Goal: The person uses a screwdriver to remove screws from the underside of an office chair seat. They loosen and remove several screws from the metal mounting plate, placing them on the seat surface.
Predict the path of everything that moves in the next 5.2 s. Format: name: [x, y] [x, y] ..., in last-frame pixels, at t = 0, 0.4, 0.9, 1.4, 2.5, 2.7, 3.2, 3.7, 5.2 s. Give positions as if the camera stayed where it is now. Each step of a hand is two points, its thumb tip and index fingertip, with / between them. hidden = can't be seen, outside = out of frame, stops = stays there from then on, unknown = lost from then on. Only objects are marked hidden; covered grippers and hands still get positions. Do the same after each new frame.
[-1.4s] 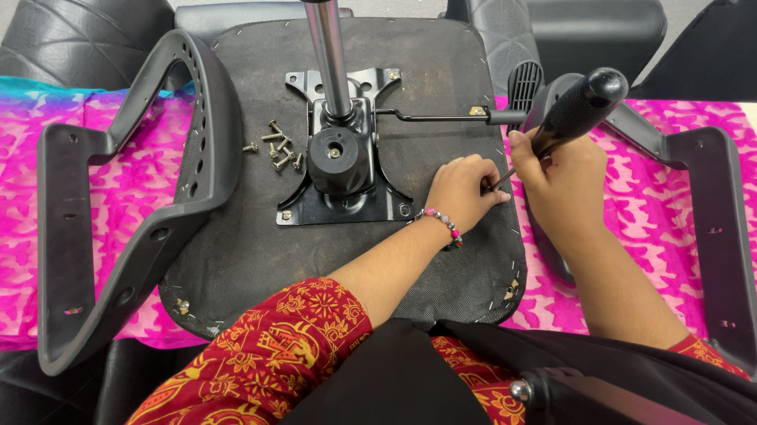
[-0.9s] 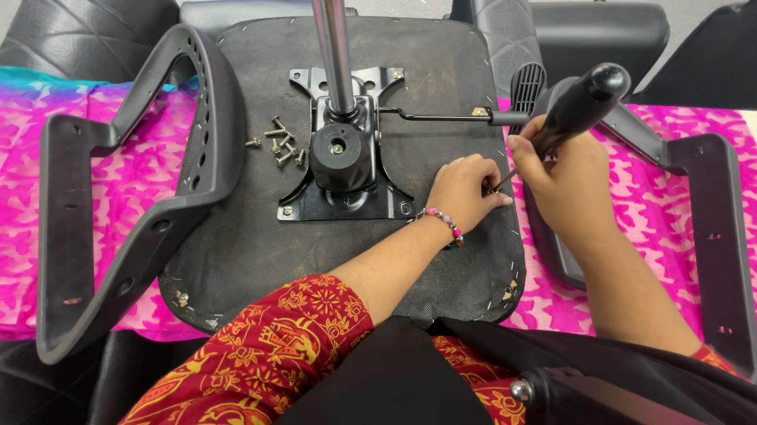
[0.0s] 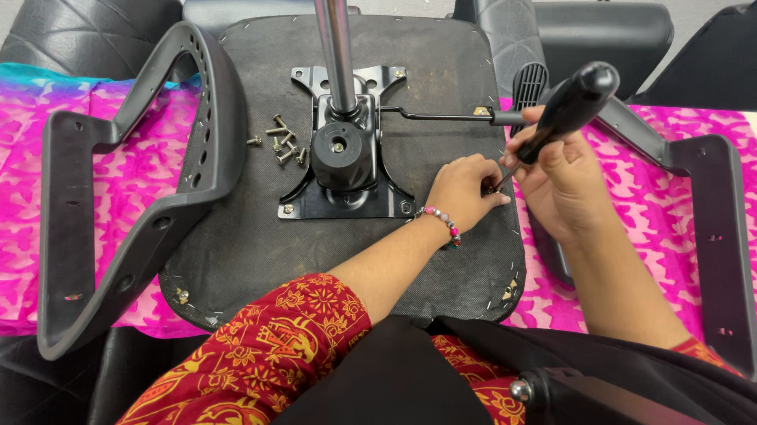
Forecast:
black-handled screwdriver: [554, 123] [549, 108] [547, 109] [561, 117] [493, 223] [490, 199] [441, 176] [433, 175] [424, 171]
left hand: [507, 199]/[493, 188] [500, 197]/[498, 189] [498, 200]/[496, 186] [505, 198]/[493, 189] [507, 168]/[490, 177] [487, 238]/[482, 194] [442, 204]/[436, 174] [435, 199]/[428, 171] [436, 195]/[420, 182]
right hand: [556, 141]/[529, 129] [586, 106]/[532, 130] [573, 116]/[526, 122] [606, 112]/[532, 135] [495, 234]/[500, 213] [482, 207]/[485, 186] [481, 189]/[498, 180] [486, 193]/[496, 185] [487, 189]/[496, 183]

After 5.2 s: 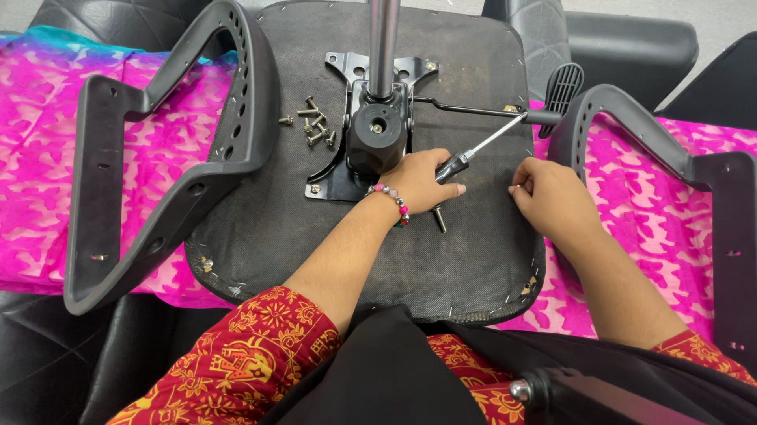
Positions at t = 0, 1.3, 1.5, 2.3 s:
left hand: [462, 192]/[446, 179] [470, 171]/[448, 178] stops

